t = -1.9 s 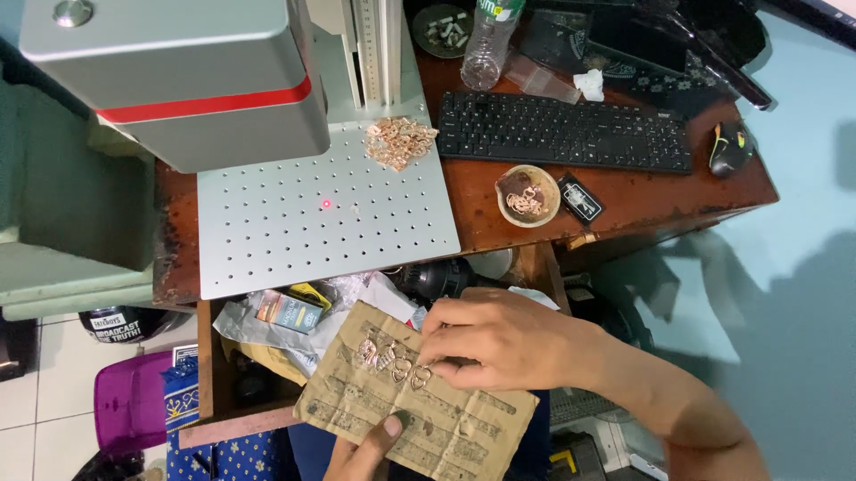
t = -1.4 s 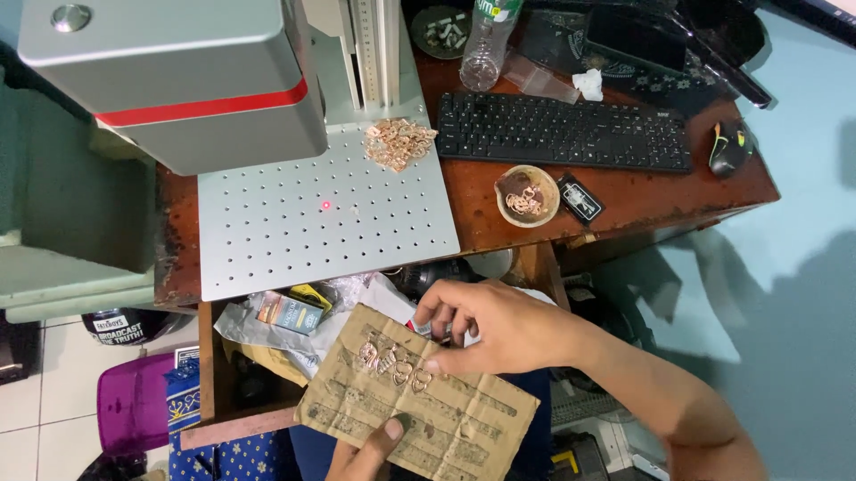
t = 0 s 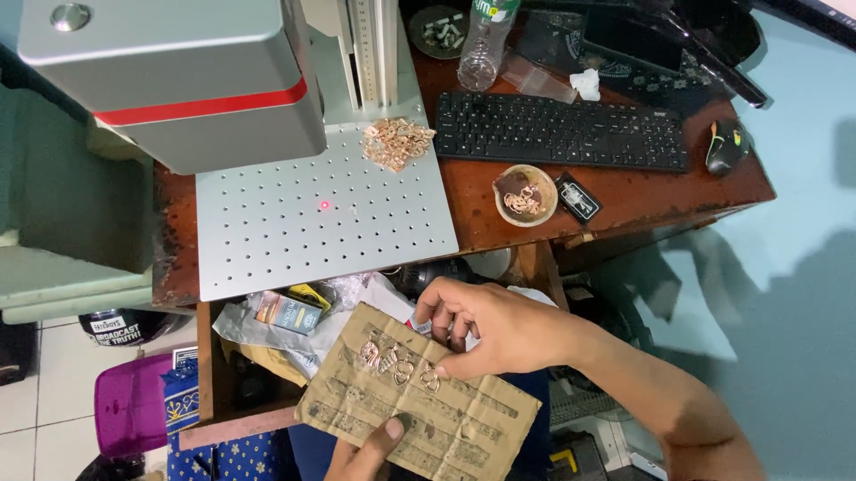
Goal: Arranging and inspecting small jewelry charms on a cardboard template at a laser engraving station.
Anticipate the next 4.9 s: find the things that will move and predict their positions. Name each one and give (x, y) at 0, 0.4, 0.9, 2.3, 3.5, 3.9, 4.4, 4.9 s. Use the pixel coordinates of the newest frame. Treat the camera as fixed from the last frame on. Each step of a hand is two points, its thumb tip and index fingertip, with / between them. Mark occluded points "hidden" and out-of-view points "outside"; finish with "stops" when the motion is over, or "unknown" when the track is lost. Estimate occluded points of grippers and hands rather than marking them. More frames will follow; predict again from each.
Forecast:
brown cardboard template: (417, 398) (417, 398) (417, 398) (385, 382) stops
rose gold open heart charm: (429, 379) (427, 380) (424, 380) (389, 358) stops
left hand: (399, 407)/(363, 395) (399, 408)/(365, 402) (399, 411)/(372, 388) (370, 384)/(355, 378) (370, 388)/(348, 364) (370, 389)/(346, 364) (369, 387)/(336, 358) (370, 387)/(346, 369)
right hand: (440, 378)/(423, 323) (436, 385)/(419, 324) (429, 390)/(414, 324) (488, 281)/(474, 276) (433, 382)/(418, 366) (423, 370)/(419, 358) (441, 359)/(432, 349) (445, 359)/(440, 353)

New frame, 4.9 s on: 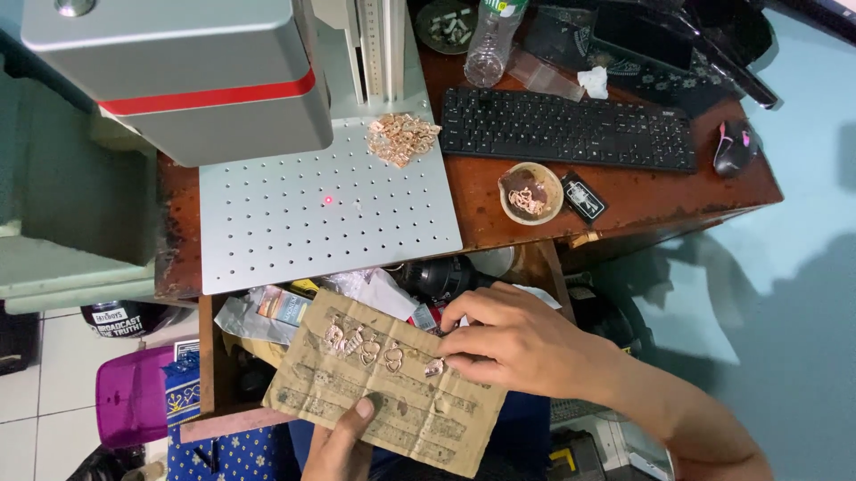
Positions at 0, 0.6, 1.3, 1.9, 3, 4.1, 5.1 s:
rose gold solid heart charm: (435, 367) (433, 410) (418, 379) (422, 374) (421, 379) (417, 370) (413, 366)
right hand: (449, 358)/(443, 351) (438, 404)/(435, 395) (435, 379)/(427, 369) (438, 362)/(434, 359) (439, 367)/(417, 320) (488, 234)/(482, 214) (546, 179)/(534, 176)

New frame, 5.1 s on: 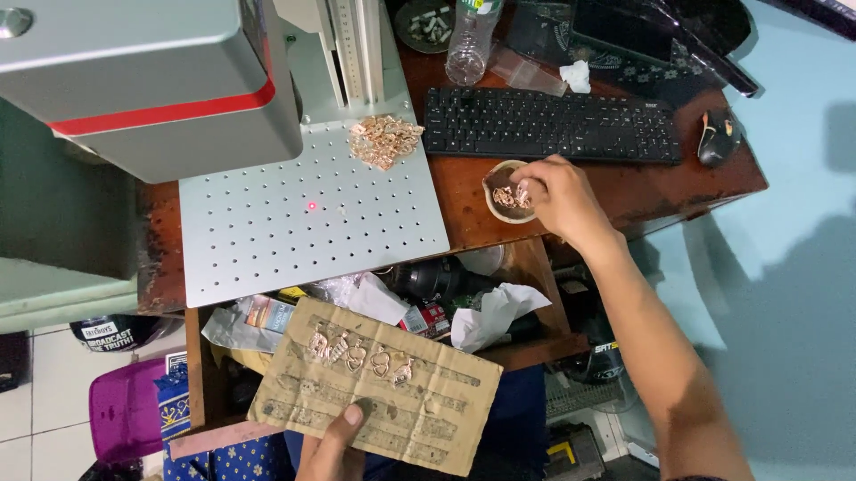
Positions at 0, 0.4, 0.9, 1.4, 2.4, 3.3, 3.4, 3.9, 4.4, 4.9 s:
brown cardboard template: (376, 385) (367, 383) (367, 385) (367, 387) (368, 369) (387, 266) (384, 271) (381, 293) (375, 297) (368, 301)
rose gold open heart charm: (380, 362) (372, 360) (373, 360) (375, 362) (376, 346) (394, 250) (393, 255) (379, 273) (378, 276) (375, 278)
rose gold solid heart charm: (403, 371) (394, 369) (396, 370) (398, 372) (401, 356) (421, 265) (419, 269) (408, 288) stops
rose gold ribbed charm: (524, 195) (498, 224) (463, 300) (423, 386) (431, 369) (459, 282) (457, 286) (451, 308) (449, 314) (442, 326)
left hand: (361, 392)/(323, 368) (351, 394)/(331, 374) (353, 395)/(339, 372) (354, 399)/(351, 380) (355, 386)/(329, 346) (375, 297)/(366, 299) (373, 303)/(371, 283) (362, 324)/(393, 300) (353, 326)/(368, 329) (353, 329)/(382, 320)
right hand: (531, 177)/(519, 175) (490, 232)/(476, 224) (430, 394)/(418, 384) (433, 375)/(423, 369) (435, 353)/(435, 344) (472, 261)/(466, 259) (469, 262)/(464, 263) (466, 292)/(457, 278) (468, 271)/(468, 290) (451, 296)/(462, 297)

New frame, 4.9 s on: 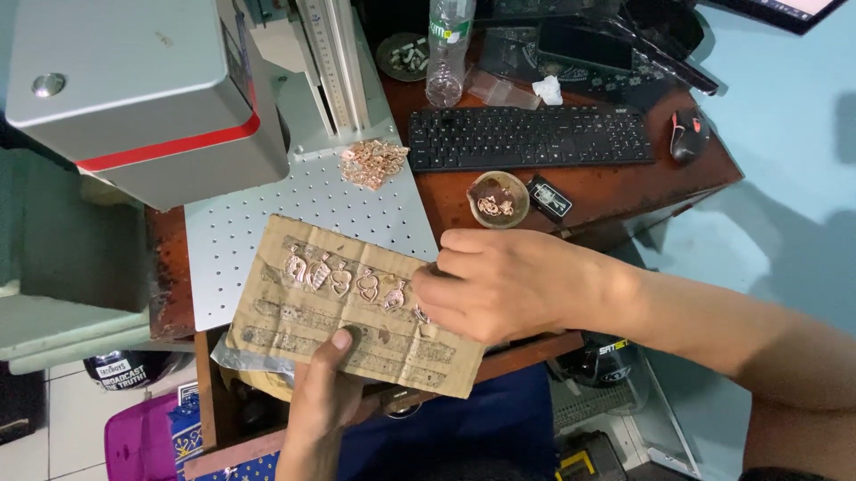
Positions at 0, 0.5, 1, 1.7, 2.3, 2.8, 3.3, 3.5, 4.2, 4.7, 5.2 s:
brown cardboard template: (361, 306) (360, 306) (358, 306) (331, 309) (337, 308) (333, 317) (329, 320) (331, 322) (337, 325) stops
rose gold open heart charm: (366, 285) (357, 283) (353, 283) (324, 287) (331, 285) (332, 294) (332, 298) (335, 300) (339, 301) (343, 303) (350, 306)
rose gold solid heart charm: (395, 297) (383, 294) (380, 294) (352, 298) (359, 295) (359, 306) (360, 309) (362, 311) (366, 313) (371, 316) (376, 319)
rose gold ribbed charm: (421, 314) (416, 302) (412, 300) (386, 302) (392, 300) (392, 314) (392, 317) (395, 319) (399, 323) (403, 327) (409, 331)
rose gold open heart charm: hidden hidden hidden (493, 196) (477, 205) (458, 279) (415, 324) (419, 330) (423, 338) stops
left hand: (348, 332)/(375, 324) (343, 332)/(350, 343) (339, 334)/(356, 312) (308, 340)/(327, 337) (313, 339)/(335, 336) (311, 344)/(334, 343) (310, 347)/(333, 344) (313, 350)/(327, 329) (313, 346)/(311, 317) (316, 351)/(301, 306) (325, 351)/(315, 315)
right hand: (427, 285)/(438, 287) (511, 186)/(504, 179) (503, 197)/(508, 204) (499, 188)/(490, 186) (487, 210)/(477, 200) (465, 296)/(450, 270) (439, 329)/(425, 322) (433, 321)/(419, 314) (433, 327)/(425, 320) (428, 317)/(424, 312) (428, 323)/(426, 321)

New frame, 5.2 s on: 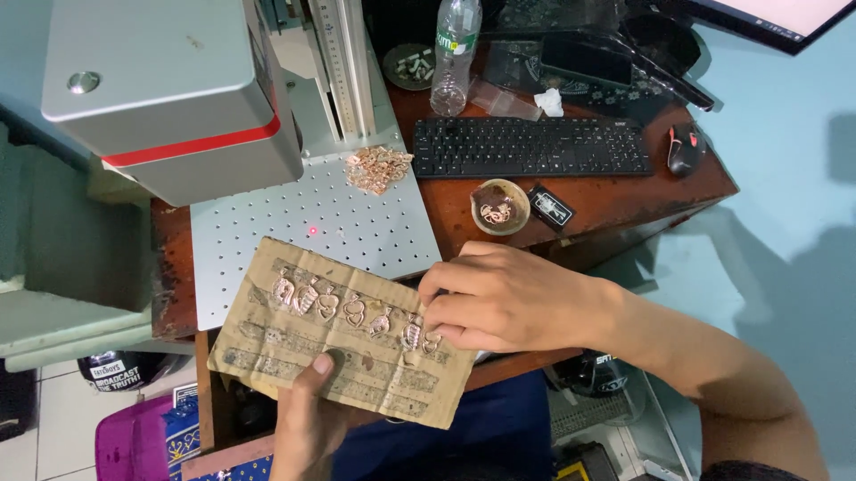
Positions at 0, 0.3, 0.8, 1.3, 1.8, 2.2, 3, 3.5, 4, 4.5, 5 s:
brown cardboard template: (345, 333) (346, 336) (348, 336) (349, 334) (340, 331) (333, 329) (329, 325) (332, 329) (336, 330) stops
rose gold open heart charm: (354, 310) (353, 313) (355, 312) (356, 311) (342, 310) (335, 307) (333, 303) (335, 305) (340, 306) stops
rose gold solid heart charm: (380, 323) (378, 325) (380, 326) (382, 325) (368, 322) (362, 319) (359, 313) (361, 318) (366, 318) stops
rose gold ribbed charm: (412, 335) (410, 337) (413, 338) (414, 336) (401, 331) (395, 328) (391, 323) (394, 326) (399, 327) stops
rose gold open heart charm: (432, 342) (430, 342) (435, 342) (436, 341) (423, 336) (416, 332) (414, 327) (417, 331) (422, 333) stops
rose gold teardrop charm: hidden hidden hidden hidden hidden hidden (455, 322) (453, 343) (460, 344) (459, 335) (451, 368)
left hand: (330, 354)/(319, 318) (327, 357)/(327, 331) (329, 357)/(317, 315) (330, 358)/(317, 312) (318, 354)/(335, 358) (312, 354)/(327, 358) (310, 353)/(327, 351) (311, 355)/(328, 348) (318, 352)/(299, 312) (314, 356)/(331, 337) (322, 353)/(323, 327)
right hand: (435, 327)/(433, 324) (440, 318)/(430, 319) (438, 331)/(425, 277) (438, 332)/(425, 279) (499, 204)/(490, 194) (499, 206)/(493, 215) (471, 322)/(461, 313) (461, 341)/(453, 338) (463, 341)/(445, 338) (464, 325)/(450, 317) (450, 358)/(437, 358)

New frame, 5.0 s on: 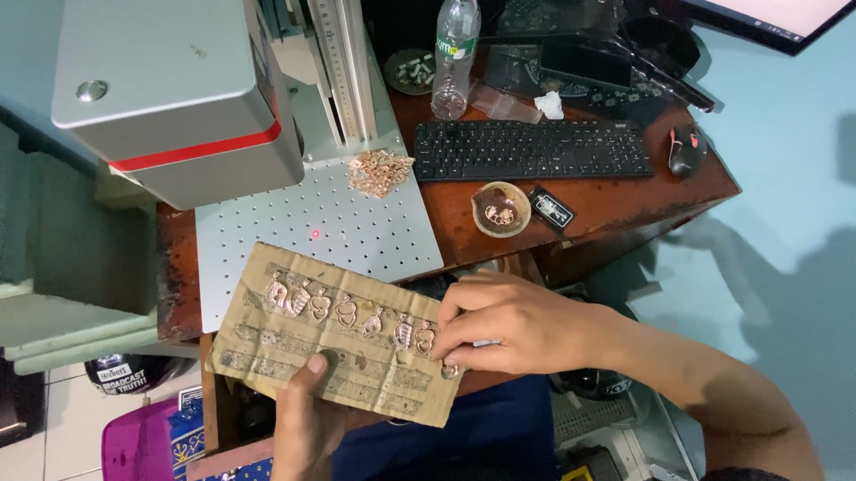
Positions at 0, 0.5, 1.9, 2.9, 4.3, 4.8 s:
brown cardboard template: (342, 335) (340, 334) (344, 335) (348, 334) (345, 337) (360, 325)
rose gold open heart charm: (346, 313) (344, 310) (348, 312) (352, 311) (347, 313) (361, 302)
rose gold solid heart charm: (372, 323) (369, 322) (375, 324) (377, 322) (372, 324) (385, 312)
rose gold ribbed charm: (404, 334) (401, 331) (407, 333) (408, 333) (404, 335) (415, 319)
rose gold open heart charm: (425, 338) (423, 336) (427, 339) (430, 338) (424, 339) (435, 322)
rose gold teardrop charm: (451, 369) (455, 345) (445, 349) (447, 350) (443, 349) (453, 331)
left hand: (324, 355)/(326, 330) (319, 356)/(321, 332) (326, 358)/(336, 347) (328, 354)/(337, 342) (326, 359)/(318, 327) (344, 345)/(358, 332)
right hand: (450, 359)/(437, 359) (462, 328)/(449, 324) (448, 333)/(452, 329) (471, 319)/(444, 306) (454, 315)/(424, 271) unknown

